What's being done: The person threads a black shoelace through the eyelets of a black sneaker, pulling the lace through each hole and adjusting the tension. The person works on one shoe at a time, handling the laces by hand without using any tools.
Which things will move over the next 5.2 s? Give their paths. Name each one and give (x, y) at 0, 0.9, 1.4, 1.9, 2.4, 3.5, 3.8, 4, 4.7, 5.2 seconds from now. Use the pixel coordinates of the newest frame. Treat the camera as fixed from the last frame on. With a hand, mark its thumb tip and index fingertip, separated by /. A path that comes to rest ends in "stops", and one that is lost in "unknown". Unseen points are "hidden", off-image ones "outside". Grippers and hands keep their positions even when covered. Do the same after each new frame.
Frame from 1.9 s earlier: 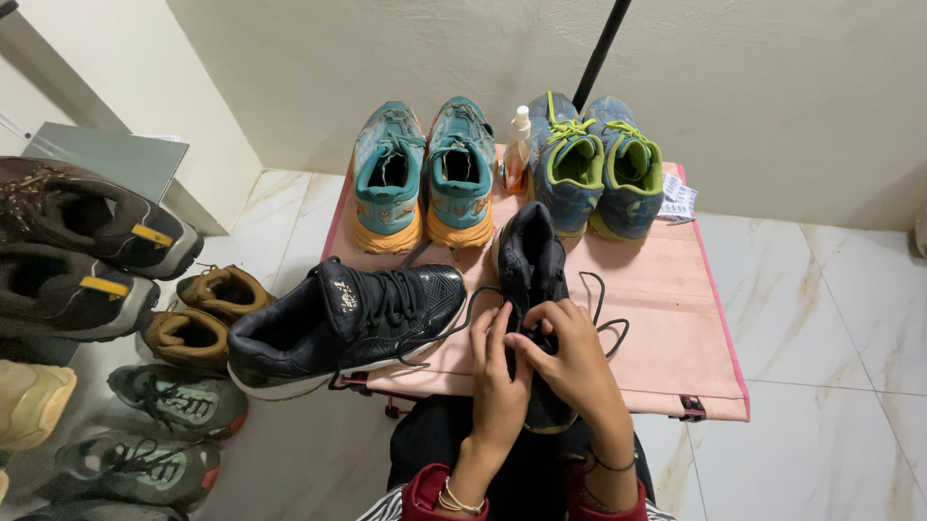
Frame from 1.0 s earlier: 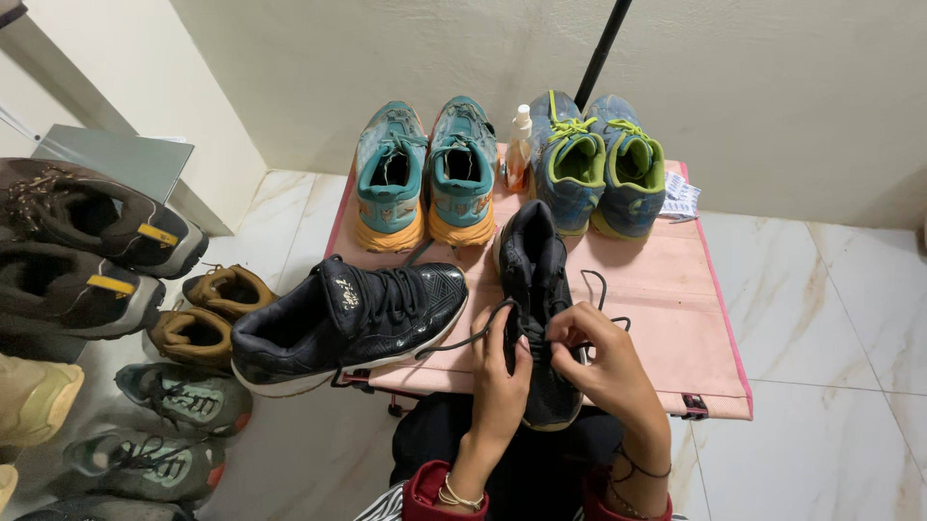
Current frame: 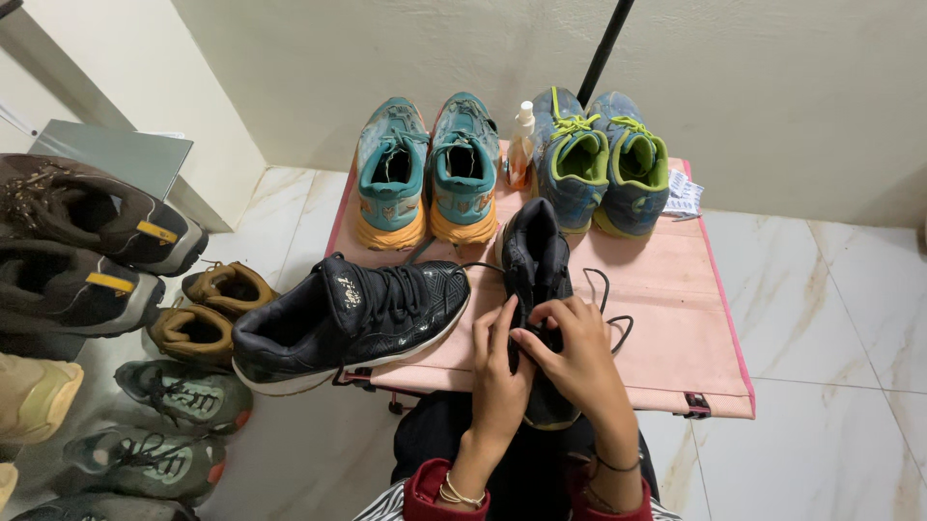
black shoelace: (539, 329) (539, 328) (536, 339) (531, 324) (539, 329) (558, 339) (585, 336) (557, 327) (538, 330) (537, 328)
left hand: (529, 340)/(512, 298) (522, 337)/(513, 299) (519, 337)/(512, 299) (520, 336)/(514, 300) (522, 340)/(513, 298) (518, 335)/(515, 297) (505, 325)/(503, 291) (504, 328)/(508, 296) (523, 334)/(526, 321) (534, 344)/(526, 340)
right hand: (517, 334)/(529, 324) (519, 329)/(531, 328) (542, 361)/(547, 365) (523, 331)/(525, 334) (543, 323)/(549, 336) (562, 336)/(569, 349) (637, 301)/(648, 296) (563, 313)/(567, 327) (543, 328)/(548, 332) (536, 320)/(543, 326)

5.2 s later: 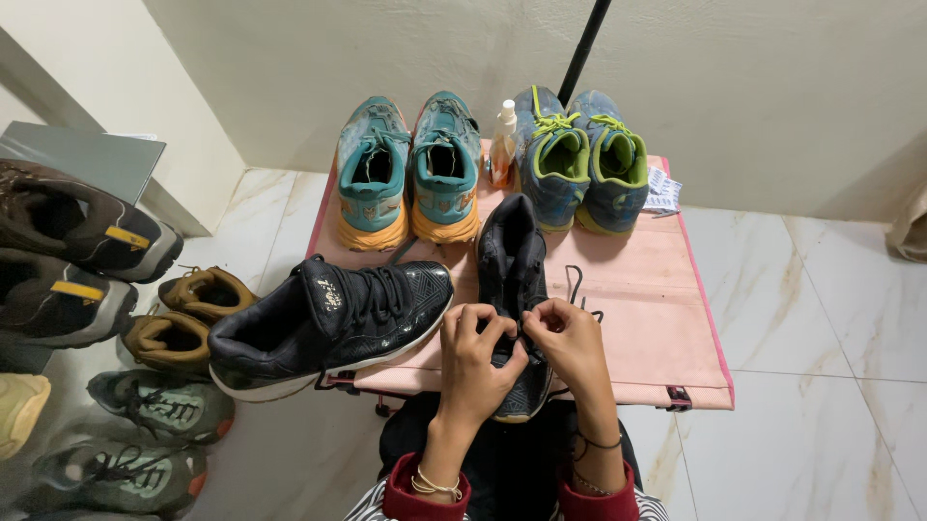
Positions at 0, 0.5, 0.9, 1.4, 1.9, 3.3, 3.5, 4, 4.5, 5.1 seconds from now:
black shoelace: (521, 326) (523, 328) (527, 324) (526, 329) (522, 336) (551, 304) (587, 325) (555, 329) (566, 305) (569, 273)
left hand: (519, 342)/(511, 338) (515, 335)/(515, 326) (522, 341)/(516, 334) (515, 335)/(517, 321) (508, 335)/(509, 317) (556, 349)/(528, 329) (549, 349)/(529, 329) (535, 329)/(527, 327) (528, 330)/(524, 329) (528, 335)/(530, 339)
right hand: (521, 318)/(528, 324) (524, 333)/(527, 330) (522, 312)/(526, 325) (527, 326)/(537, 351) (519, 350)/(529, 364) (556, 304)/(554, 324) (612, 294)/(612, 282) (559, 303)/(568, 282) (585, 287)/(580, 247) (632, 280)/(595, 260)

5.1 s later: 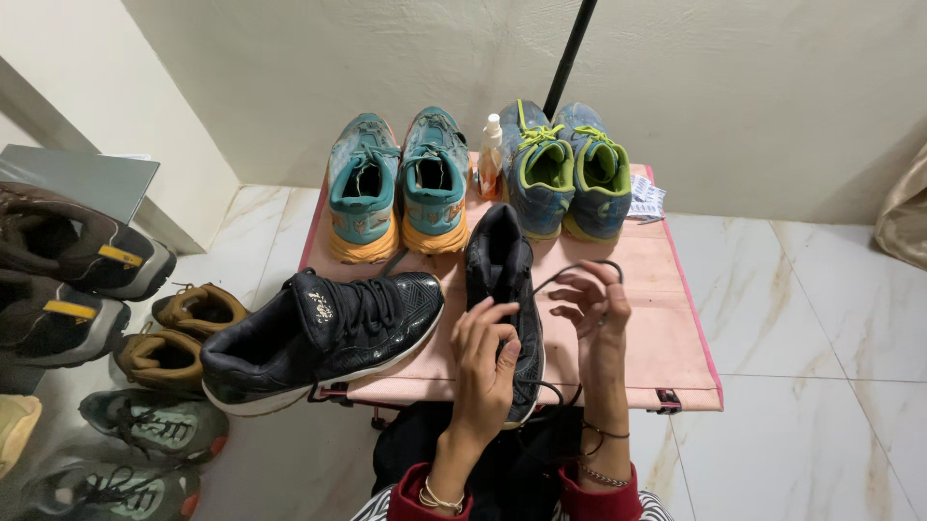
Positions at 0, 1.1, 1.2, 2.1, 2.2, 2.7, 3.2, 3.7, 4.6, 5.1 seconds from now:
black shoelace: (553, 279) (519, 320) (518, 321) (522, 322) (521, 324) (525, 320) (519, 330) (517, 327) (511, 329) (508, 334)
left hand: (513, 341)/(517, 345) (512, 340)/(508, 321) (512, 337)/(508, 319) (518, 346)/(514, 342) (517, 349)/(516, 346) (520, 333)/(519, 334) (529, 341)/(517, 352) (515, 344)/(515, 347) (503, 343)/(499, 322) (500, 341)/(506, 335)
right hand: (613, 285)/(579, 267) (511, 313)/(521, 317) (511, 313)/(521, 317) (522, 308)/(523, 317) (522, 308)/(524, 319) (531, 309)/(529, 314) (520, 313)/(523, 314) (522, 310)/(524, 315) (514, 311)/(523, 319) (513, 311)/(518, 321)

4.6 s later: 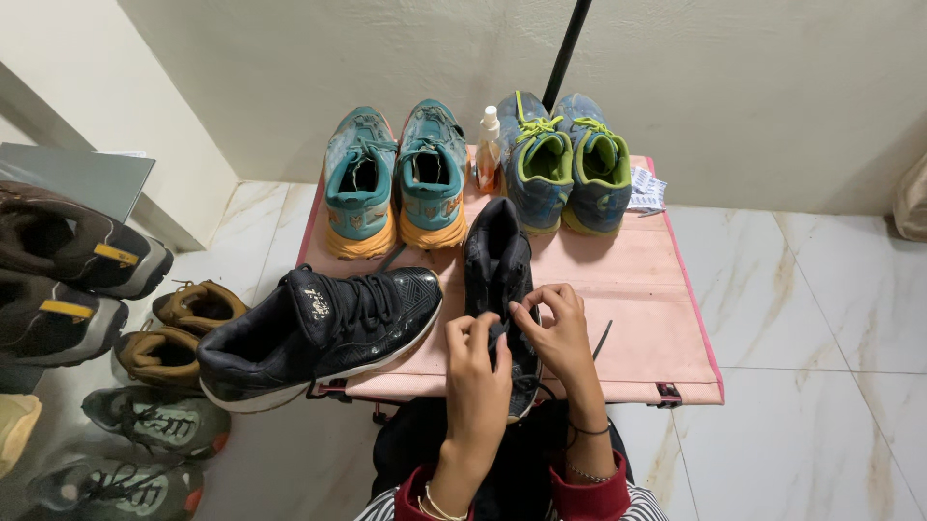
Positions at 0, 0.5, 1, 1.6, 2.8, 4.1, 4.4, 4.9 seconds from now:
black shoelace: (510, 326) (507, 331) (498, 343) (503, 355) (542, 340) (455, 328) (495, 302) (526, 306)
left hand: (502, 339)/(498, 319) (499, 337)/(505, 331) (478, 332)/(492, 331) (479, 345)/(492, 353) (506, 362)/(503, 343) (353, 356)/(354, 353) (368, 347)/(356, 336) (465, 342)/(449, 306)
right hand: (513, 307)/(522, 314) (512, 307)/(517, 317) (516, 303)/(520, 313) (526, 294)/(529, 309) (586, 289)/(583, 305) (501, 311)/(504, 306) (620, 291)/(614, 285) (614, 297)/(633, 262)

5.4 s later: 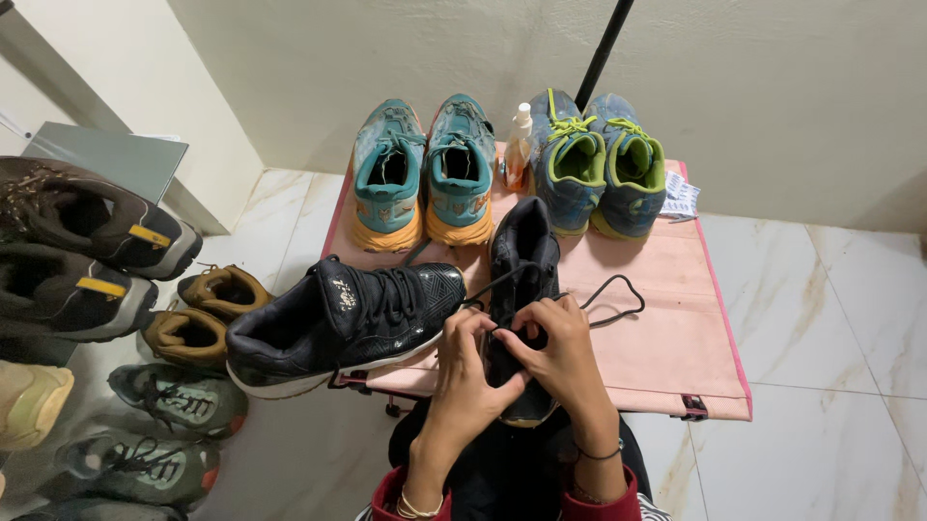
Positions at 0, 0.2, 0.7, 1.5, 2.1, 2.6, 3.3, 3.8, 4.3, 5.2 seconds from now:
left hand: (523, 370)/(490, 325) (533, 369)/(492, 333) (522, 361)/(486, 328) (527, 366)/(494, 327) (526, 365)/(503, 313) (530, 366)/(502, 314) (534, 368)/(502, 314) (536, 366)/(499, 307) (529, 368)/(474, 302) (527, 366)/(489, 305)
right hand: (499, 333)/(517, 335) (500, 332)/(516, 335) (509, 352)/(513, 353) (497, 350)/(504, 341) (542, 363)/(539, 357) (512, 350)/(507, 333) (511, 346)/(508, 337) (507, 347)/(512, 337) (545, 357)/(519, 352) (526, 348)/(509, 343)

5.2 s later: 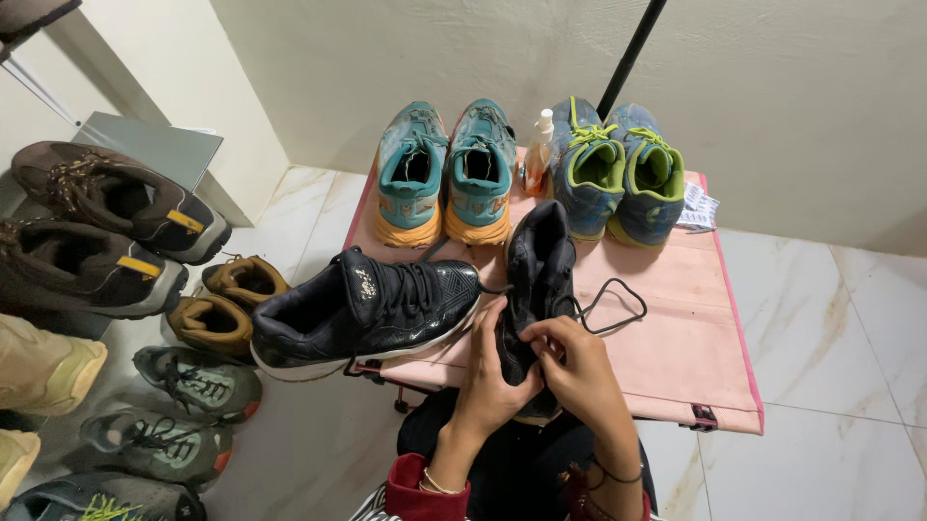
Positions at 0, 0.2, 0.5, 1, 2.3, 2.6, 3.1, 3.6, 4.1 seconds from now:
right hand: (538, 345)/(521, 339) (553, 365)/(537, 361) (515, 345)/(518, 332) (531, 351)/(527, 335) (548, 365)/(524, 340) (529, 349)/(516, 325) (518, 347)/(518, 325) (533, 358)/(524, 332) (539, 377)/(512, 339)

